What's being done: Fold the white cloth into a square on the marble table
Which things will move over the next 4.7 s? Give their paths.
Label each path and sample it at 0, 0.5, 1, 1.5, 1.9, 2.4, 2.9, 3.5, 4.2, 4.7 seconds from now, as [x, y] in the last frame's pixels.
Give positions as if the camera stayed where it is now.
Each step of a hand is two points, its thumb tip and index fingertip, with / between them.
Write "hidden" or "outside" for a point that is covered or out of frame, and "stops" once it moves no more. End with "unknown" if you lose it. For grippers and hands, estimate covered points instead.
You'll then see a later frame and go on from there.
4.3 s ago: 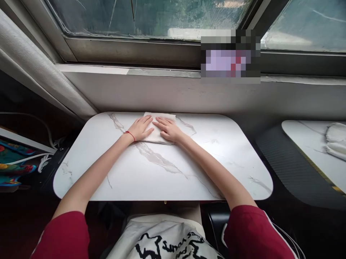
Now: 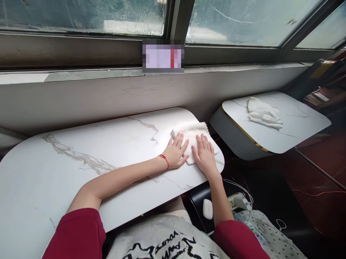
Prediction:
folded white cloth: [192, 142] [204, 162] [186, 133] [159, 121] [158, 143] [167, 180] [167, 181] [163, 177] [156, 163] [136, 135]
left hand: [189, 156]/[189, 139] [196, 177]/[198, 158] [182, 148]/[183, 134] [154, 132]/[155, 122] [156, 153]/[151, 146] [167, 176]/[166, 162] [167, 171]/[168, 168] [136, 142]/[139, 154] [154, 164]/[152, 146] [130, 135]/[129, 127]
right hand: [193, 147]/[197, 135] [201, 167]/[208, 155] [187, 137]/[188, 127] [161, 124]/[162, 114] [158, 150]/[158, 137] [174, 182]/[169, 171] [170, 182]/[165, 167] [165, 177]/[160, 163] [158, 161]/[154, 149] [134, 133]/[132, 125]

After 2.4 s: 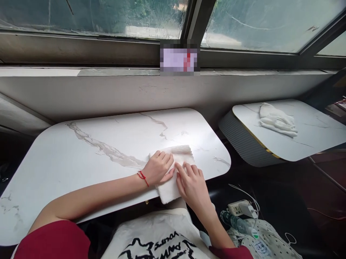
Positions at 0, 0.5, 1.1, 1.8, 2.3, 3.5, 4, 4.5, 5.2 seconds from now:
folded white cloth: [173, 171] [173, 171] [169, 167] [164, 156] [146, 129] [140, 136] [134, 173] [111, 179] [87, 169]
left hand: [173, 168]/[173, 155] [173, 163]/[174, 160] [148, 132]/[149, 144] [162, 156]/[160, 140] [141, 128]/[140, 121] [135, 135]/[136, 127] [124, 169]/[130, 156] [104, 181]/[107, 164] [77, 171]/[75, 153]
right hand: [180, 174]/[175, 164] [176, 173]/[172, 159] [171, 168]/[168, 156] [165, 154]/[162, 143] [145, 127]/[143, 119] [137, 135]/[139, 124] [128, 170]/[129, 168] [116, 198]/[119, 190] [74, 172]/[79, 169]

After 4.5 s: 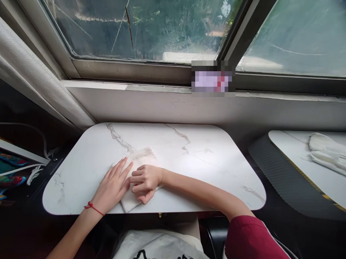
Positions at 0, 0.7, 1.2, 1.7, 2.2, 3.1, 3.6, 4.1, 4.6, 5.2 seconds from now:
folded white cloth: [134, 178] [115, 164] [118, 136] [116, 133] [106, 139] [97, 189] [124, 140] [135, 132] [136, 148] [141, 187]
left hand: [128, 178]/[133, 163] [108, 163]/[110, 148] [112, 135]/[113, 126] [109, 134]/[110, 129] [99, 142]/[97, 135] [94, 201]/[85, 182] [125, 143]/[120, 135] [134, 134]/[128, 127] [129, 139]/[124, 138] [134, 177]/[124, 165]
right hand: [136, 197]/[138, 191] [106, 163]/[110, 162] [112, 132]/[114, 134] [111, 127]/[112, 128] [106, 145]/[102, 137] [94, 210]/[94, 190] [126, 149]/[122, 138] [136, 139]/[132, 128] [135, 143]/[135, 140] [127, 201]/[136, 170]

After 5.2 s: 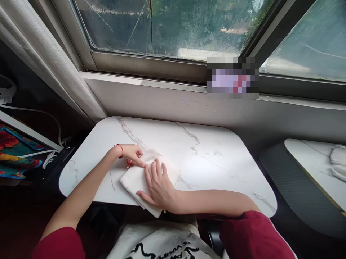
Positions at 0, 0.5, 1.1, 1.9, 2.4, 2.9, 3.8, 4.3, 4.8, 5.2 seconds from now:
folded white cloth: [150, 181] [157, 156] [162, 137] [177, 144] [178, 171] [184, 179] [190, 133] [190, 131] [211, 163] [233, 195]
left hand: [144, 171]/[135, 159] [150, 143]/[148, 140] [154, 147]/[156, 135] [163, 150]/[166, 142] [172, 161]/[173, 161] [180, 178]/[188, 155] [188, 131]/[186, 123] [186, 131]/[185, 123] [205, 154]/[211, 148] [224, 184]/[233, 177]
right hand: [136, 194]/[146, 165] [146, 162]/[154, 144] [160, 140]/[160, 129] [171, 145]/[173, 135] [178, 168]/[181, 165] [185, 175]/[187, 175] [195, 136]/[190, 128] [192, 132]/[188, 126] [213, 163]/[211, 154] [233, 189]/[232, 188]

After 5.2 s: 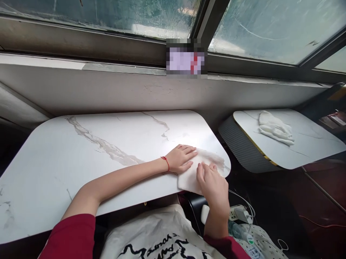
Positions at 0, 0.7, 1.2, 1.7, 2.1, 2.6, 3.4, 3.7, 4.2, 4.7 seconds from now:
folded white cloth: [200, 170] [196, 140] [178, 121] [182, 121] [197, 132] [208, 147] [182, 121] [188, 129] [207, 157] [182, 125]
left hand: [192, 164]/[199, 155] [178, 145]/[184, 136] [172, 138]/[169, 121] [174, 134]/[172, 119] [189, 144]/[191, 130] [194, 154]/[200, 144] [177, 133]/[177, 122] [179, 142]/[182, 131] [187, 157]/[196, 152] [176, 136]/[177, 127]
right hand: [199, 166]/[199, 164] [187, 140]/[187, 130] [173, 123]/[173, 115] [176, 122]/[176, 114] [191, 131]/[192, 123] [200, 146]/[203, 137] [178, 122]/[177, 115] [181, 133]/[183, 123] [192, 155]/[201, 145] [176, 130]/[176, 121]

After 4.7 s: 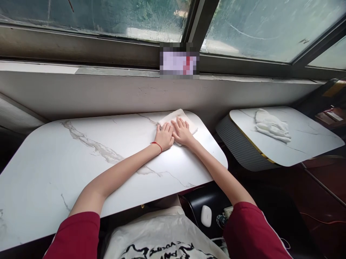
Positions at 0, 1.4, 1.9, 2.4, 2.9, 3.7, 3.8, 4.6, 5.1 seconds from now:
folded white cloth: [177, 125] [154, 175] [152, 147] [146, 127] [138, 131] [115, 189] [119, 186] [105, 128] [98, 139]
left hand: [172, 137]/[173, 127] [154, 157]/[155, 154] [148, 139]/[144, 136] [140, 125]/[137, 123] [128, 136]/[130, 132] [114, 157]/[106, 168] [113, 156]/[106, 166] [95, 144]/[94, 134] [90, 143]/[84, 139]
right hand: [172, 131]/[172, 122] [155, 167]/[158, 162] [149, 149]/[152, 140] [148, 130]/[143, 122] [138, 129]/[136, 126] [117, 182]/[125, 175] [116, 186]/[122, 169] [107, 134]/[99, 128] [99, 138]/[101, 132]

